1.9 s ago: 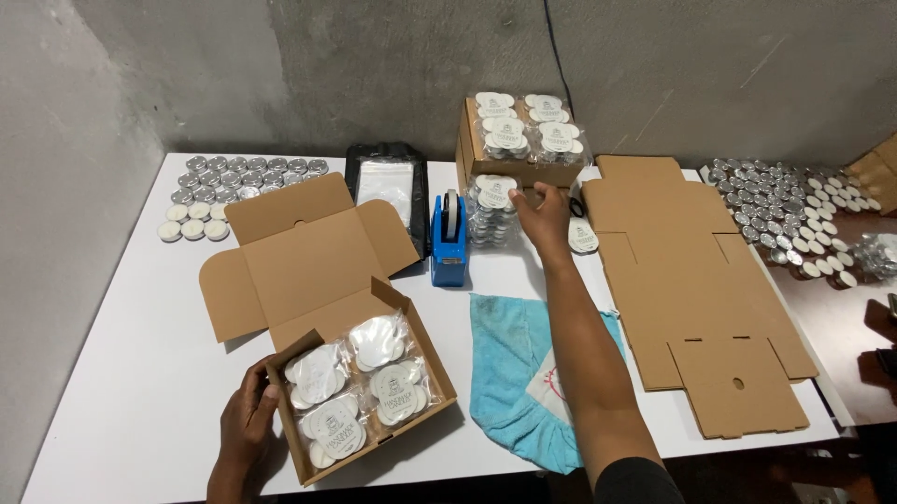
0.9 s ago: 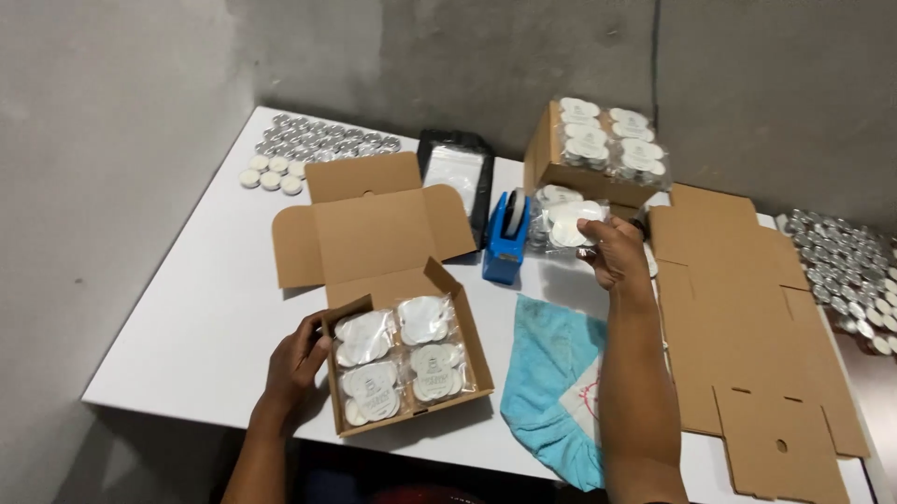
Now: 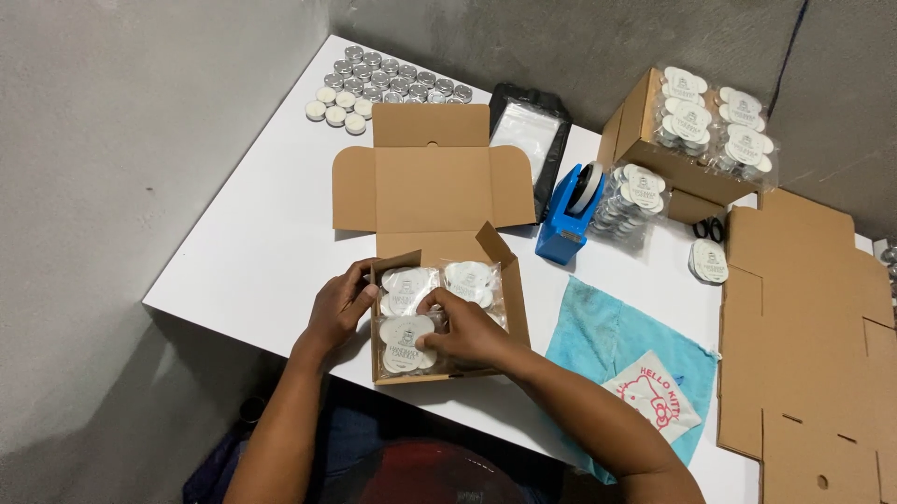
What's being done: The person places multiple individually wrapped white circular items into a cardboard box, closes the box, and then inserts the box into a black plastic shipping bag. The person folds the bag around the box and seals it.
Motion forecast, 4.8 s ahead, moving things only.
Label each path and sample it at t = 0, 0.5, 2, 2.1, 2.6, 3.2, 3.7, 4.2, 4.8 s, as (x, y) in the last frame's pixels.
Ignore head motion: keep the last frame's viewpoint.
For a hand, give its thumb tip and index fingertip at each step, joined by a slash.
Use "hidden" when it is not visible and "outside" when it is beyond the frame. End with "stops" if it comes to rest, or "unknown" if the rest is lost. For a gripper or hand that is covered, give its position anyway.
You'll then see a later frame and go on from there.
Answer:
wrapped pack of white tealights: (638, 189) (638, 189) (642, 217) (619, 216) (451, 258) (406, 288) stops
right hand: (421, 345)/(423, 314) (455, 318)/(449, 287) (652, 218)/(666, 227) (631, 215)/(647, 217) (457, 256)/(467, 236) (417, 290)/(418, 264) (502, 245)/(504, 228) (648, 192)/(662, 194) (644, 202)/(653, 209)

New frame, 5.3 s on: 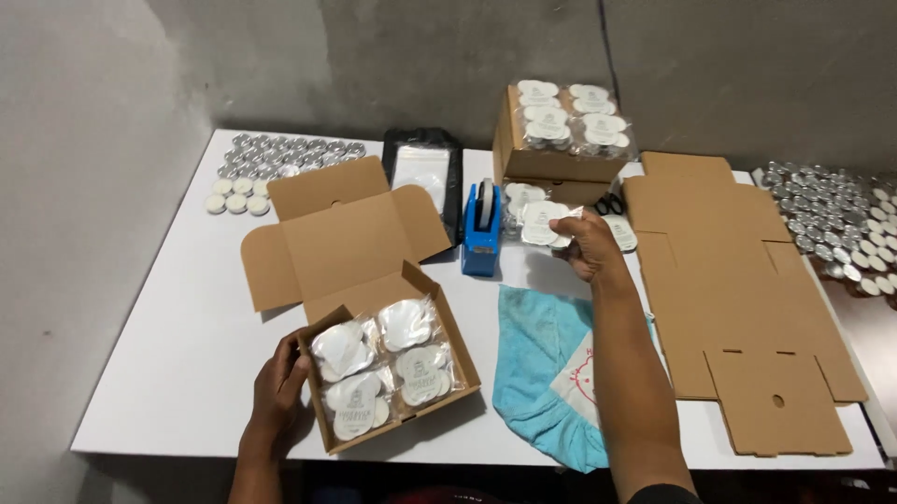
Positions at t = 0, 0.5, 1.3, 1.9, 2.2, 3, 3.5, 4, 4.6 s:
wrapped pack of white tealights: (548, 224) (443, 307) (422, 381) stops
wrapped pack of white tealights: (524, 199) (524, 199) (524, 199) (524, 199) (525, 201) (544, 216) (503, 240) (413, 300) (401, 327)
right hand: (552, 222)/(567, 218) (456, 301)/(452, 279) (439, 371)/(426, 353) (466, 280)/(466, 274) (533, 205)/(542, 203) (547, 209)/(563, 208) (511, 237)/(517, 219) (420, 295)/(416, 271) (410, 322)/(404, 301)

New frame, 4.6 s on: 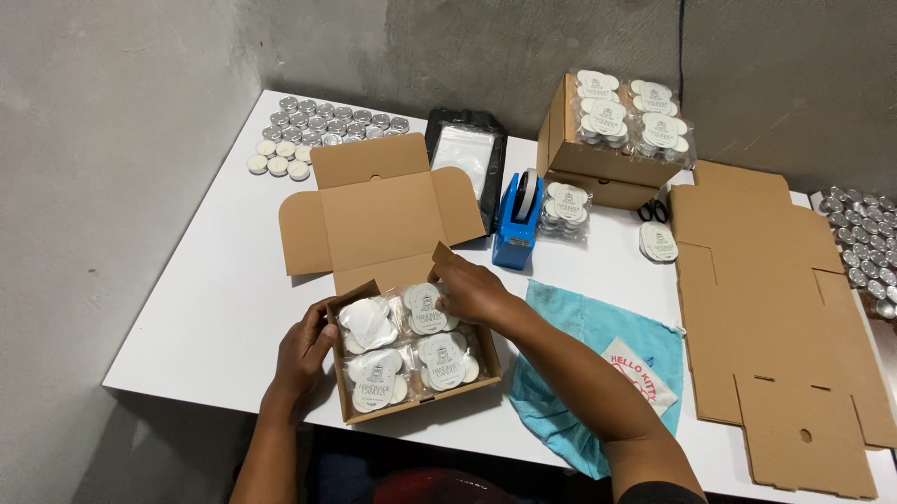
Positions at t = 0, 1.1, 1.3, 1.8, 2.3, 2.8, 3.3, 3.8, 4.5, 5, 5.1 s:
wrapped pack of white tealights: (566, 203) (566, 203) (565, 199) (576, 207) (580, 218) (465, 268) (379, 361) (371, 375) stops
right hand: (437, 304)/(432, 282) (556, 209)/(561, 204) (567, 195)/(595, 197) (575, 207)/(599, 220) (586, 216)/(600, 218) (474, 271)/(481, 237) (397, 360)/(389, 321) (388, 386)/(383, 345) (492, 238)/(491, 235) (559, 201)/(574, 217) (569, 205)/(598, 220)

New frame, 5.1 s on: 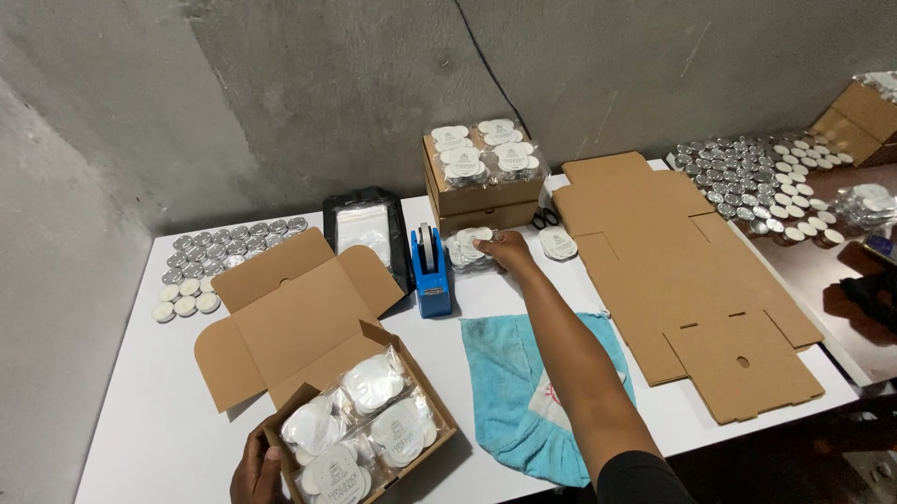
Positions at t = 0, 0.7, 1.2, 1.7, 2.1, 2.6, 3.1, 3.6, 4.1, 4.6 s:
wrapped pack of white tealights: (474, 245) (447, 295) (391, 423) (398, 435) stops
wrapped pack of white tealights: hidden (454, 254) (454, 254) (454, 254) (462, 250) (478, 256) (477, 271) (337, 376) (304, 436) (307, 433)
right hand: (472, 241)/(501, 245) (454, 296)/(454, 272) (403, 411)/(388, 395) (411, 405)/(394, 387) (471, 248)/(479, 239) (479, 257)/(504, 240) (485, 270)/(488, 258) (357, 369)/(351, 340) (321, 428)/(313, 400) (369, 341)/(366, 327)

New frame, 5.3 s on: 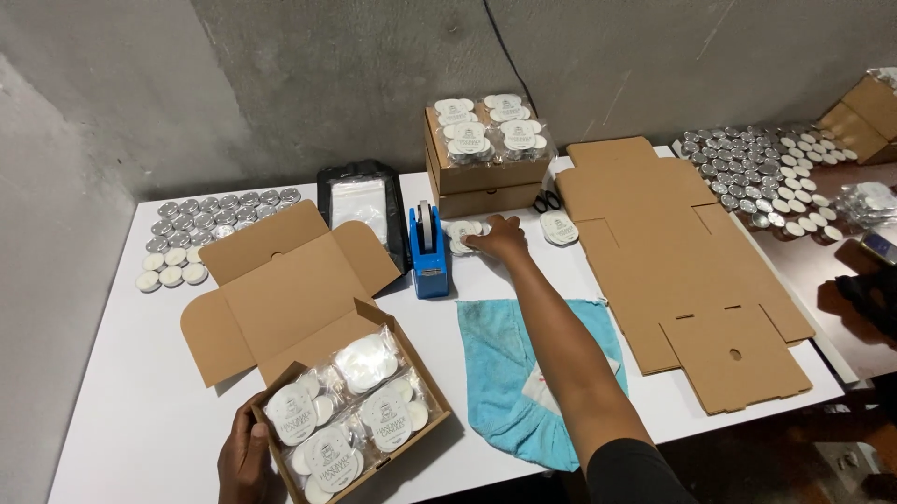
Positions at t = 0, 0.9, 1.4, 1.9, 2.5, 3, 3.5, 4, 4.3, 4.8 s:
cardboard mailer box: (328, 368) (336, 374) (333, 372) (336, 370) (336, 372) (342, 368) (345, 372) (345, 372) (346, 368) (347, 383)
wrapped pack of white tealights: (467, 237) (480, 240) (392, 303) (349, 374) (351, 384) stops
left hand: (260, 421)/(274, 397) (263, 424)/(272, 395) (263, 423)/(272, 389) (264, 423)/(274, 391) (257, 412)/(273, 386) (268, 380)/(296, 368) (266, 368)/(310, 372) (277, 379)/(279, 376) (278, 377)/(278, 362) (278, 381)/(285, 372)
right hand: (461, 238)/(490, 221) (489, 233)/(496, 234) (412, 298)/(409, 259) (372, 361)/(361, 334) (380, 317)/(376, 307) (377, 319)/(368, 332) (379, 321)/(372, 343) (375, 321)/(379, 329) (377, 327)/(385, 312) (372, 329)/(380, 305)

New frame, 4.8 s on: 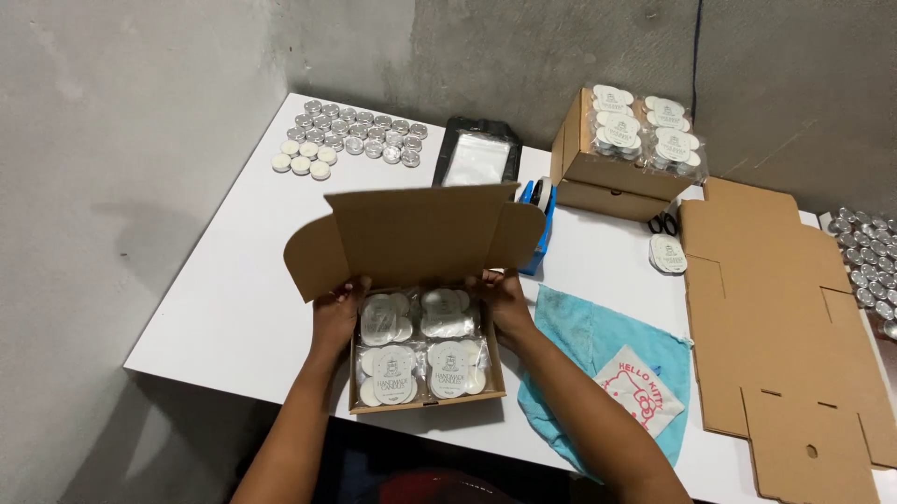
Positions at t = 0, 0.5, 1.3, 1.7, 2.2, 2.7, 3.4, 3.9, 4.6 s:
cardboard mailer box: (419, 315) (421, 318) (424, 326) (427, 336) (431, 348) (515, 330) (508, 329) stops
light blue Hello Kitty cloth bag: (608, 374) (608, 374) (608, 374) (608, 374) (608, 374) (608, 374) (608, 374) (665, 388) (667, 381)
left hand: (360, 289)/(368, 283) (343, 320)/(345, 304) (356, 321)/(348, 281) (354, 348)/(348, 291) (366, 410)/(363, 300) (442, 388)/(456, 268) (438, 372)/(455, 292) (440, 372)/(457, 295) (444, 387)/(464, 322)
right hand: (462, 276)/(474, 258) (486, 290)/(490, 276) (492, 309)/(487, 275) (496, 322)/(492, 287) (495, 382)/(498, 292) (562, 374)/(584, 289) (557, 372)/(590, 298) (576, 405)/(583, 341) (558, 392)/(569, 340)

